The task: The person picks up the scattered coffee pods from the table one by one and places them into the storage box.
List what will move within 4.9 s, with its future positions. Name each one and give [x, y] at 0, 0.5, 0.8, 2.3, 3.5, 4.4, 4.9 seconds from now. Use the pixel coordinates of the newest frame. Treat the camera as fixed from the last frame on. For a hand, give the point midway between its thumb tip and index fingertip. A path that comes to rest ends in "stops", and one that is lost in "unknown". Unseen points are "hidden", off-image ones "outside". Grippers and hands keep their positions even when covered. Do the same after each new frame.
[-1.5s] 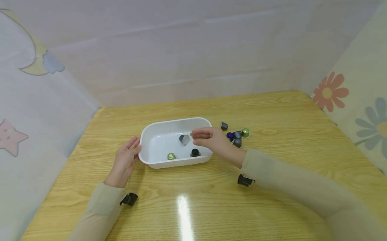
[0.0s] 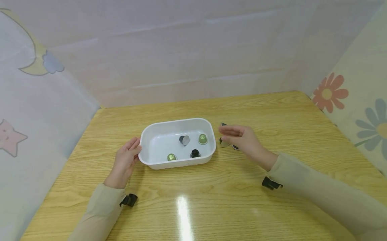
green coffee pod: hidden hidden hidden [245, 133] [246, 131] [241, 126] [231, 127]
right hand: [226, 133] [236, 130] [241, 128] [251, 127] [250, 129] [245, 124] [237, 124]

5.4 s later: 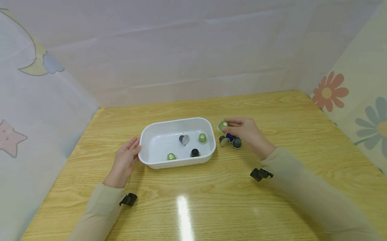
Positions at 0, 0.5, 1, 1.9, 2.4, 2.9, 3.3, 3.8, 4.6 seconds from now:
green coffee pod: [223, 126] [214, 126] [204, 128] [189, 132] [181, 134] [169, 137] [166, 140] [162, 155] [162, 155]
right hand: [228, 124] [220, 124] [209, 126] [193, 129] [185, 132] [173, 135] [168, 138] [176, 139] [199, 133]

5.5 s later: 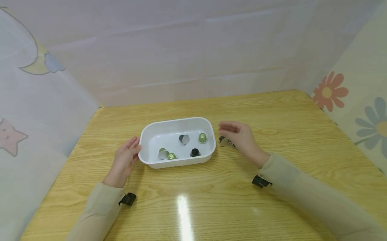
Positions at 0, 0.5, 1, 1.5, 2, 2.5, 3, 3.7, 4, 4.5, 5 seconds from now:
dark gray coffee pod: [237, 143] [237, 143] [237, 143] [237, 143] [237, 143] [237, 143] [237, 143] [236, 134] [233, 131] [224, 129] [214, 132]
right hand: [224, 128] [233, 129] [238, 130] [241, 134] [240, 136] [240, 140] [240, 140] [240, 130] [237, 127] [228, 125] [219, 128]

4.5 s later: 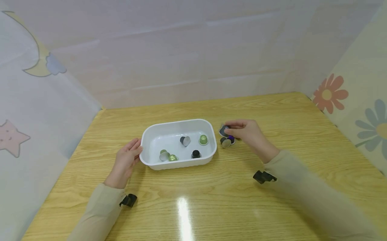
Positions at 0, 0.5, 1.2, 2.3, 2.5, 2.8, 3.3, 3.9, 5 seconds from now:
dark gray coffee pod: [224, 131] [215, 133] [204, 139] [206, 153] stops
right hand: [229, 127] [219, 130] [208, 135] [233, 125] [237, 126] [240, 128] [242, 131] stops

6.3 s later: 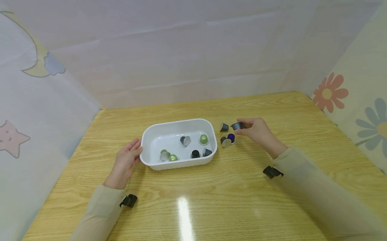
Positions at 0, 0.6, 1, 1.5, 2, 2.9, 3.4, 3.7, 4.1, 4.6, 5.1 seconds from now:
dark gray coffee pod: [236, 126] [230, 125] [222, 126] [212, 127] [201, 131] [187, 140] [183, 147] [184, 155] stops
right hand: [240, 125] [233, 124] [226, 125] [215, 127] [204, 131] [189, 140] [185, 146] [189, 145] [205, 135] [226, 126] [236, 127]

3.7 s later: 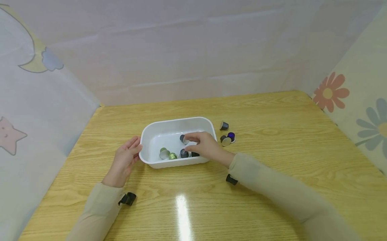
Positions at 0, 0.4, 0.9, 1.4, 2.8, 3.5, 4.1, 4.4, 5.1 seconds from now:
purple coffee pod: [231, 136] [231, 136] [231, 136] [231, 136] [231, 136] [235, 132] [238, 123] [235, 123] [223, 123]
right hand: [188, 143] [205, 134] [226, 125] [236, 126] [234, 135] [239, 131] [243, 122] [239, 122] [227, 122]

